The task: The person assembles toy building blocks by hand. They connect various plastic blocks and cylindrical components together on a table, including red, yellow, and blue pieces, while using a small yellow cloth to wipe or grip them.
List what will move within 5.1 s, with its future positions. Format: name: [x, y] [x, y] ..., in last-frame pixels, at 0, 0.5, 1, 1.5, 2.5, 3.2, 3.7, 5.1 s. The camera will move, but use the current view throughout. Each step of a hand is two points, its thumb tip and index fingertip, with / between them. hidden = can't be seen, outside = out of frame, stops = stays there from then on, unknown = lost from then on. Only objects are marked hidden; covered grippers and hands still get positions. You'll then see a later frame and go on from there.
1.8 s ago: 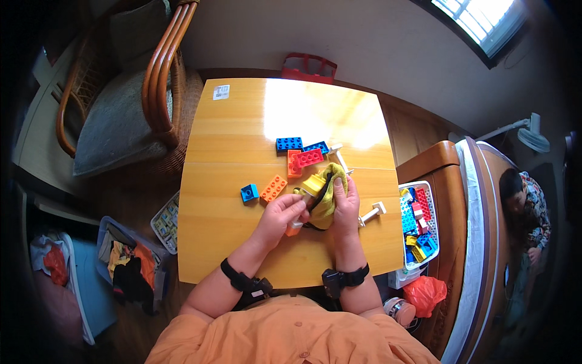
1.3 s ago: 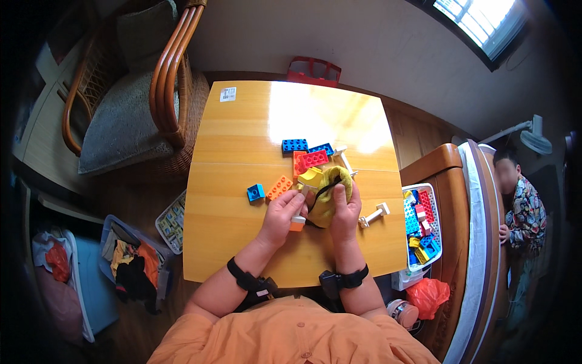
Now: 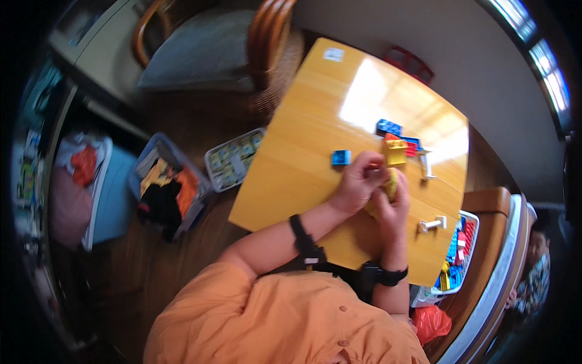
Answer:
yellow cloth with dark trim: [388, 188] [403, 193] [402, 189] [400, 169] [402, 183] [392, 184] [389, 185] [398, 184]
white pillar with yellow and orange bricks attached: [389, 171] [395, 166] [387, 163] [381, 175] [375, 182] [373, 174] [375, 172] [399, 155]
left hand: [387, 173]/[383, 162] [399, 171]/[396, 163] [385, 160]/[396, 158] [385, 177]/[389, 173] [371, 171]/[381, 181] [373, 167]/[376, 165] [370, 165]/[374, 161] [376, 170]/[377, 159]
right hand: [376, 190]/[385, 170] [408, 178]/[407, 168] [420, 180]/[410, 168] [390, 170]/[402, 153] [417, 173]/[412, 154] [391, 173]/[400, 154] [383, 175]/[388, 155] [398, 175]/[406, 163]

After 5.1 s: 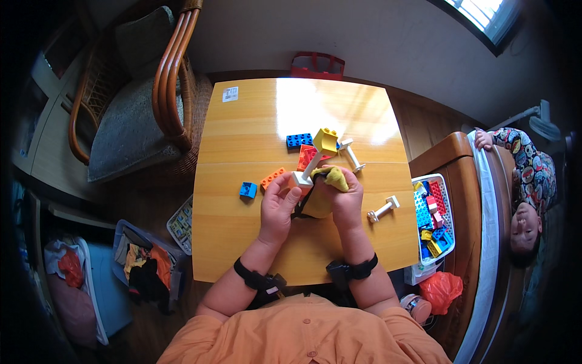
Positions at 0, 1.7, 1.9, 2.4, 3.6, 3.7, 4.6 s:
yellow cloth with dark trim: [324, 190] [338, 186] [336, 180] [326, 185] [305, 193] [306, 193] [317, 193]
white pillar with yellow and orange bricks attached: [314, 163] [319, 173] [324, 177] [317, 170] [289, 165] stops
left hand: [295, 187]/[294, 176] [296, 187]/[304, 181] [307, 196]/[302, 178] [301, 192]/[302, 176] [285, 185]/[285, 173] stops
right hand: [320, 182]/[323, 167] [356, 165]/[350, 154] [362, 163]/[355, 145] [341, 171]/[331, 153] [300, 196]/[297, 179] [302, 195]/[301, 178] [312, 187]/[316, 172]

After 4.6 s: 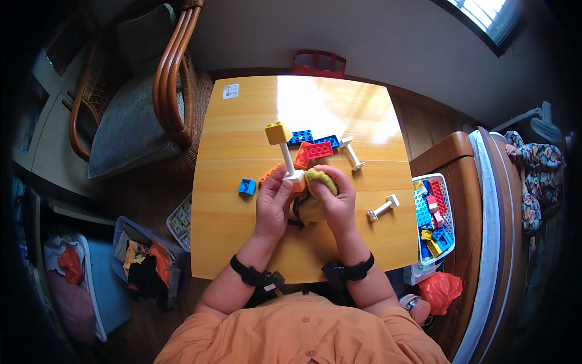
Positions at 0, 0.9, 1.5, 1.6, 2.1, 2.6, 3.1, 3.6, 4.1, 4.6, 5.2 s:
yellow cloth with dark trim: [316, 190] [316, 184] [312, 191] [317, 189] [317, 184] [316, 190] [304, 190] [326, 188] [315, 187] [326, 185] [326, 184]
white pillar with yellow and orange bricks attached: [287, 158] [315, 167] [300, 161] [303, 162] [318, 170] [310, 168] [298, 158] [321, 172] [313, 175] [315, 180] [322, 184]
left hand: [284, 181]/[287, 166] [309, 193]/[310, 180] [292, 182]/[299, 169] [299, 186]/[302, 171] [307, 194]/[309, 185] [284, 182]/[289, 174] [290, 183]/[283, 171] [312, 193]/[311, 184] [290, 182]/[298, 182] [295, 182]/[302, 189] [312, 194]/[318, 197]
right hand: [311, 184]/[316, 169] [317, 178]/[328, 170] [303, 191]/[315, 178] [312, 185]/[322, 175] [316, 182]/[327, 173] [310, 196]/[322, 182] [306, 199]/[312, 187] [332, 170]/[342, 165] [310, 188]/[325, 180] [345, 163]/[348, 161] [348, 164]/[352, 161]

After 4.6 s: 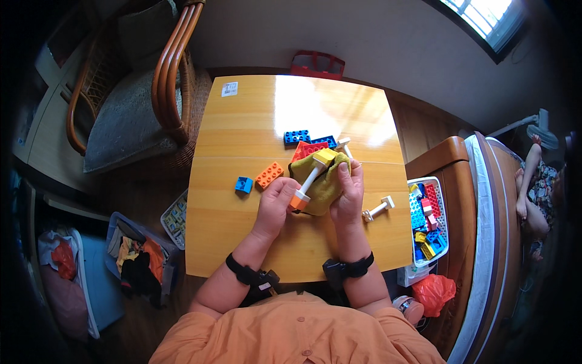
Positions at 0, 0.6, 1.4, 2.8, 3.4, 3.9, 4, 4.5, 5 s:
yellow cloth with dark trim: [321, 185] [322, 183] [324, 188] [325, 188] [319, 188] [310, 191] [315, 192] [310, 194] [303, 208]
white pillar with yellow and orange bricks attached: [311, 179] [317, 184] [315, 192] [314, 194] [310, 183] [302, 179] [304, 179] [288, 172] [279, 174]
left hand: [290, 181]/[297, 189] [307, 193]/[313, 197] [308, 198]/[316, 200] [305, 199]/[314, 203] [307, 197]/[307, 194] [299, 194]/[303, 187] [301, 194]/[306, 189] [287, 184]/[292, 172] [279, 182]/[287, 173]
right hand: [340, 164]/[344, 161] [343, 164]/[347, 162] [341, 166]/[351, 166] [335, 169]/[345, 168] [328, 171]/[334, 165] [306, 191]/[312, 181] [310, 189]/[317, 180] [305, 188]/[311, 181] [298, 183]/[300, 177]

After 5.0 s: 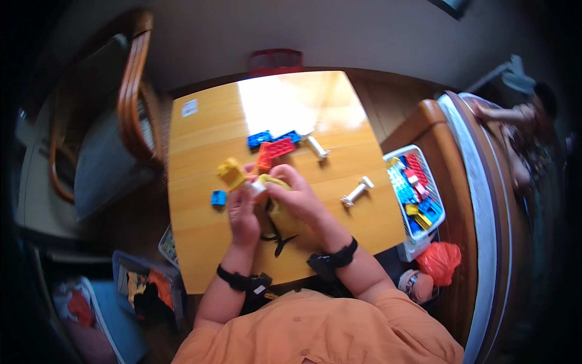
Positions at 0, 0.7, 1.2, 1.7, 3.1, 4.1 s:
yellow cloth with dark trim: [280, 207] [287, 209] [287, 209] [287, 209] [279, 183] [274, 188]
white pillar with yellow and orange bricks attached: [246, 181] [413, 157] [409, 185] stops
white toy pillar: [357, 191] [357, 191] [357, 191] [279, 191] [267, 183] [256, 184]
left hand: [247, 189]/[254, 178] [260, 194]/[263, 168] [266, 190]/[273, 176] [285, 198]/[283, 179] [262, 192]/[266, 181] [254, 187]/[257, 178]
right hand: [267, 185]/[269, 179] [406, 178]/[411, 166] [370, 195]/[366, 179] [288, 199]/[294, 188] [280, 173]/[276, 152] [278, 169]/[267, 161]

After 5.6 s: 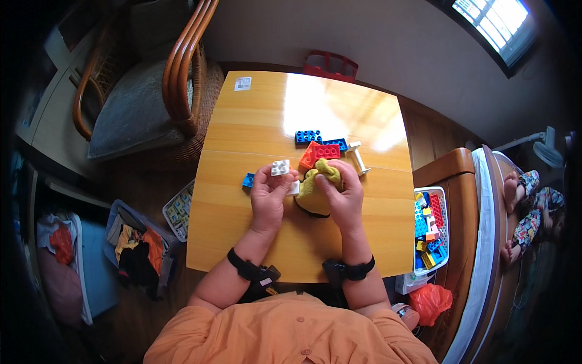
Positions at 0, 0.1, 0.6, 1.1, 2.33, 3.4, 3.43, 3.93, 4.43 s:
yellow cloth with dark trim: [317, 187] [316, 188] [309, 192] [318, 194] [319, 192] [304, 199] [305, 199] [311, 195] [302, 191]
white toy pillar: [286, 177] [291, 176] [292, 182] [298, 181] [305, 185] [286, 172] [285, 172] [279, 171] [277, 171]
left hand: [287, 176]/[282, 167] [294, 179]/[289, 167] [297, 187]/[295, 177] [300, 183]/[299, 174] [311, 189]/[312, 180] [277, 171]/[288, 165] [278, 171]/[288, 165] [276, 170]/[278, 165] [278, 171]/[276, 168]
right hand: [320, 177]/[327, 165] [321, 179]/[329, 165] [310, 189]/[312, 174] [323, 179]/[327, 170] [317, 183]/[324, 175] [307, 194]/[306, 178] [307, 195]/[305, 179] [309, 187]/[314, 170] [298, 195]/[303, 174]

